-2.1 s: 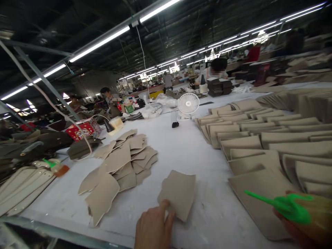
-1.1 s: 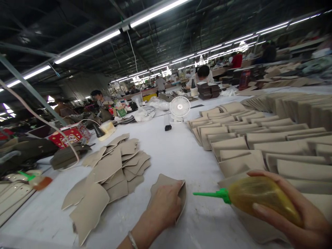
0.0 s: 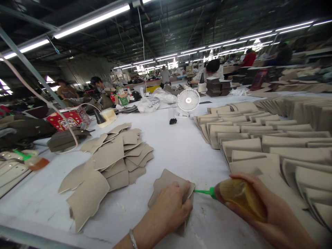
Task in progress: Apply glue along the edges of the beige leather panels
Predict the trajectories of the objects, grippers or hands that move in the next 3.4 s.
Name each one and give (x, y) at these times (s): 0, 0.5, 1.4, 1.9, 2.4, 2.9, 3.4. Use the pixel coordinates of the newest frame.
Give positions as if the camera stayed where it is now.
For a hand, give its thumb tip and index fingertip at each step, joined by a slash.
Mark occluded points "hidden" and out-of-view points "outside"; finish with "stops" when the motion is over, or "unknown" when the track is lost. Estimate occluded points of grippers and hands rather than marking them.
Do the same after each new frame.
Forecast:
glue squeeze bottle with green nozzle: (237, 196) (239, 196) (240, 221) (241, 220) (241, 203) (242, 209) (241, 212)
right hand: (229, 200)/(232, 178) (233, 203)/(235, 182) (233, 226)/(231, 199) (236, 230)/(233, 199) (236, 211)/(238, 187) (236, 213)/(235, 190) (236, 214)/(236, 191)

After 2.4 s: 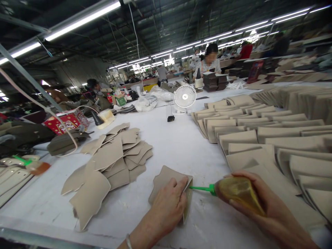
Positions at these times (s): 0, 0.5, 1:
glue squeeze bottle with green nozzle: (237, 193) (238, 199) (237, 202)

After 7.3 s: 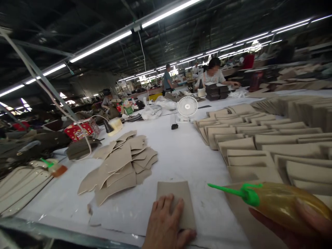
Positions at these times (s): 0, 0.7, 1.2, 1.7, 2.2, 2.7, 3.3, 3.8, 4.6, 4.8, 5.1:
glue squeeze bottle with green nozzle: hidden (280, 190) (248, 198) (233, 197) (212, 190) (202, 189) (206, 188) (209, 188) (211, 193) (206, 202) (203, 211)
beige leather panel: (175, 204) (174, 198) (162, 195) (160, 191) (159, 190) (158, 189) (159, 189) (159, 190) stops
left hand: (194, 233)/(183, 202) (179, 223)/(182, 197) (172, 206)/(172, 196) (172, 199)/(173, 191) (167, 190)/(175, 190) (168, 191)/(176, 189) (170, 192)/(175, 191) (170, 191)/(177, 186) (169, 191)/(176, 183) stops

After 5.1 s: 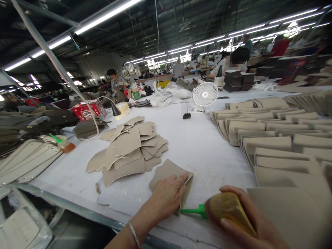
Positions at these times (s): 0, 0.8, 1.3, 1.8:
glue squeeze bottle with green nozzle: (228, 212) (233, 209) (235, 203) (239, 191)
right hand: (226, 206)/(227, 189) (227, 208)/(230, 191) (228, 203)/(234, 187) (230, 194)/(238, 176)

